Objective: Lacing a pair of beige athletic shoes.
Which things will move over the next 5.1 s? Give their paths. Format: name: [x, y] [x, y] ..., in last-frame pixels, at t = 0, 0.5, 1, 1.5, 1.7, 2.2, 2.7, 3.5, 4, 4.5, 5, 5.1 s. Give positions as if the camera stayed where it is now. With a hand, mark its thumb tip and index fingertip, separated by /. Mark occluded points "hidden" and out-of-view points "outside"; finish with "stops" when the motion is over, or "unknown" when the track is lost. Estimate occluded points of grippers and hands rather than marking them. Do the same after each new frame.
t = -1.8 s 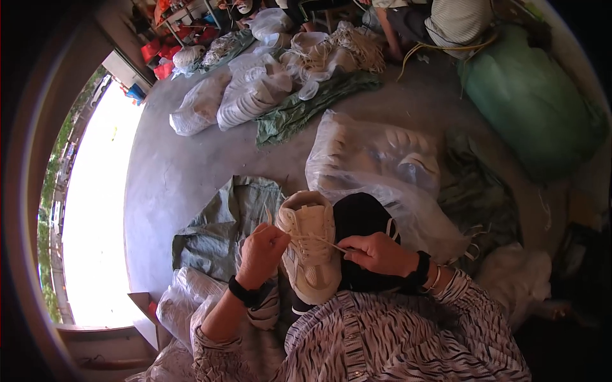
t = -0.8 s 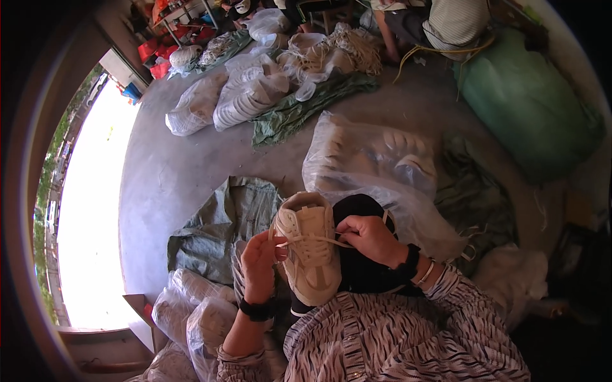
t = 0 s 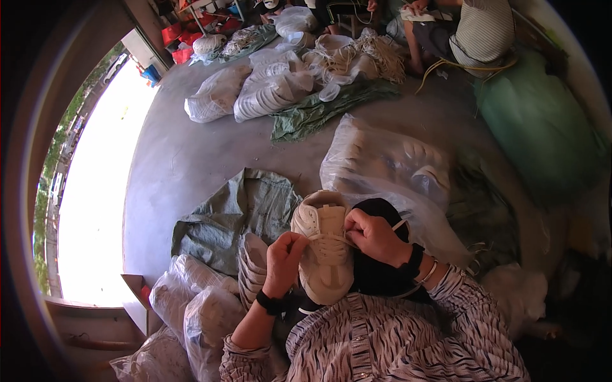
beige athletic shoe upper: [323, 248] [323, 246] [330, 250] [329, 258] [334, 258] [328, 251] [330, 254] [324, 256] [325, 249] [323, 248] [330, 246] [329, 250]
beige shoelace: [326, 240] [327, 236] hidden hidden hidden [353, 235] [393, 187] [321, 252] [335, 205] [360, 214] [382, 215] [381, 217]
left hand: [304, 240]/[305, 245] [309, 234]/[307, 240] [323, 233]/[320, 230] [323, 238]/[326, 222] [326, 236]/[328, 224] [331, 235]/[341, 228] [343, 243]/[339, 236] [301, 243]/[302, 236] [315, 242]/[313, 233] [305, 243]/[312, 232] [309, 224]/[314, 215] [329, 217]/[335, 206]
right hand: [349, 233]/[350, 226] [350, 232]/[349, 225] [357, 229]/[348, 224] [359, 235]/[338, 228] [349, 232]/[345, 223] [355, 210]/[359, 209] [439, 128]/[411, 116] [308, 236]/[305, 230] [373, 151]/[366, 156] [467, 121]/[469, 123] [551, 112]/[545, 98] [577, 105]/[570, 84]

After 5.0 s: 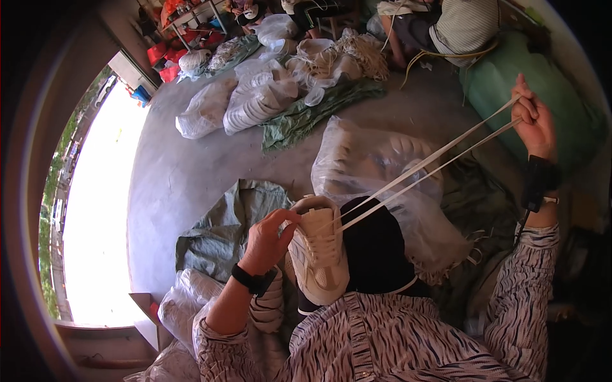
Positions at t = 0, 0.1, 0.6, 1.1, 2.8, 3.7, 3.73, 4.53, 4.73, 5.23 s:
beige shoelace: [359, 215] [354, 218] [321, 235] [315, 238] [319, 248] [307, 255] [307, 255] [312, 237] stops
left hand: [294, 232]/[297, 222] [311, 223]/[316, 211] [181, 217]/[189, 218] [186, 244]/[192, 240] [299, 234]/[296, 231] [290, 207]/[296, 221] [291, 208]/[298, 220] [252, 213]/[265, 218] [247, 223]/[260, 226] [186, 223]/[197, 213]
right hand: [524, 85]/[516, 73] [548, 72]/[536, 52] [520, 128]/[516, 121] [370, 198]/[369, 198] [336, 230]/[330, 225] [297, 233]/[298, 232] [296, 234]/[298, 231] [374, 135]/[365, 148] [380, 170]/[381, 176] [343, 222]/[342, 221]

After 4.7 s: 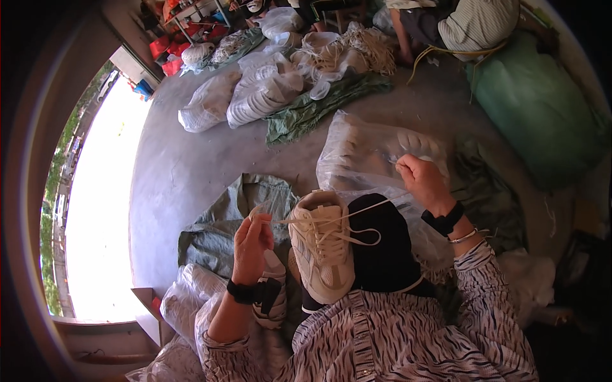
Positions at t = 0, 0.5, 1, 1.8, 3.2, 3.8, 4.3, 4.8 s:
beige athletic shoe upper: [321, 246] [321, 246] [323, 245] [321, 245] [324, 248] [323, 249] [323, 247] [301, 259]
beige shoelace: [329, 231] [327, 231] [329, 232] [325, 239] [327, 241] [326, 245] [331, 230] [300, 250]
left hand: [256, 216]/[269, 219] [193, 215]/[204, 204] [311, 235]/[299, 233] [241, 222]/[248, 228] [303, 229]/[305, 234] [306, 225]/[299, 230] [304, 222]/[309, 234] [264, 213]/[272, 210]
right hand: [395, 166]/[396, 172] [355, 218]/[353, 216] [355, 217]/[358, 213] [347, 220]/[348, 216] [320, 220]/[318, 219] [316, 224]/[314, 222] [374, 187]/[376, 189] [330, 227]/[314, 212]

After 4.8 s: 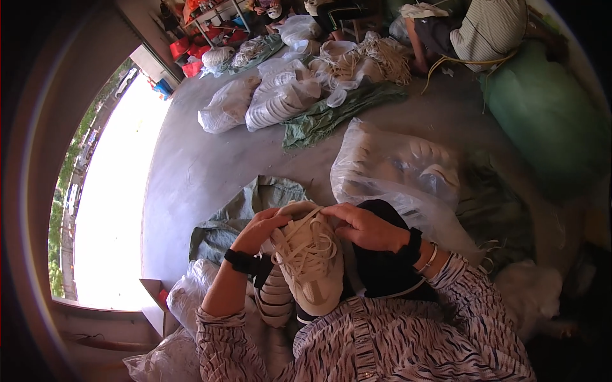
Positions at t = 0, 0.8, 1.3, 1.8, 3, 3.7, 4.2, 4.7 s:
beige athletic shoe upper: [310, 258] [310, 262] [265, 224] [276, 257] [265, 248] stops
left hand: [277, 211]/[284, 209] [279, 210]/[299, 219] [282, 241]/[276, 233] [295, 273]/[288, 270] [322, 261]/[310, 231] [314, 264]/[306, 230] [331, 264]/[323, 233] [339, 256]/[331, 225]
right hand: [339, 227]/[324, 212] [311, 222]/[306, 219] [319, 227]/[284, 201] [401, 231]/[395, 204] [423, 228]/[427, 220] [421, 190]/[427, 179] [439, 192]/[437, 185] [446, 222]/[442, 215]

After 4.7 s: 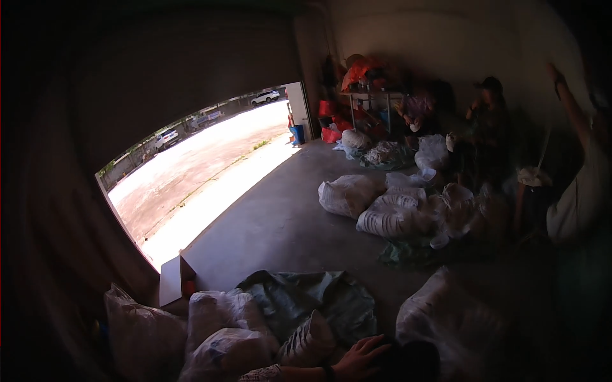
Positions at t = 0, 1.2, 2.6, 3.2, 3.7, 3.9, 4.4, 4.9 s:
beige athletic shoe upper: hidden [371, 360] [381, 363] [383, 365] [386, 364] [385, 365] [390, 359] [385, 359]
left hand: [383, 368]/[394, 343] [371, 325]/[384, 321] [385, 362]/[382, 318] [384, 372]/[394, 334] [384, 372]/[393, 332] [382, 373]/[392, 334] [390, 368]/[395, 331] [391, 365]/[393, 333]
right hand: [473, 381]/[474, 375] [405, 366]/[407, 355] [402, 351]/[410, 342] [399, 361]/[398, 352] [412, 359]/[413, 355] [405, 356]/[404, 354] [411, 359]/[413, 343] [402, 368]/[408, 355]

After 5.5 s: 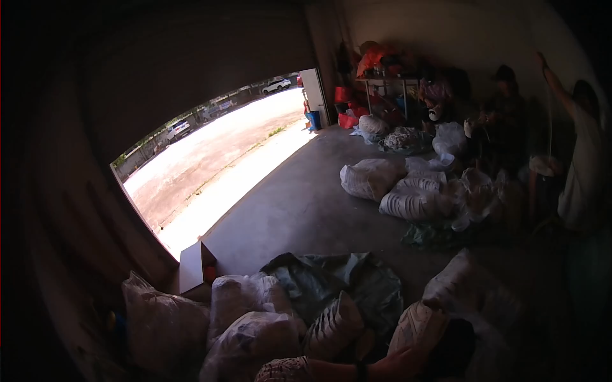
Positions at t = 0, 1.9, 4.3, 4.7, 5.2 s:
left hand: [414, 377]/[421, 369] [431, 357]/[442, 350] [412, 347]/[407, 333] [410, 345]/[405, 331] [407, 351]/[417, 338]
right hand: outside [448, 361]/[445, 364] [427, 349]/[431, 348] [422, 346]/[420, 348] [420, 348]/[420, 349]

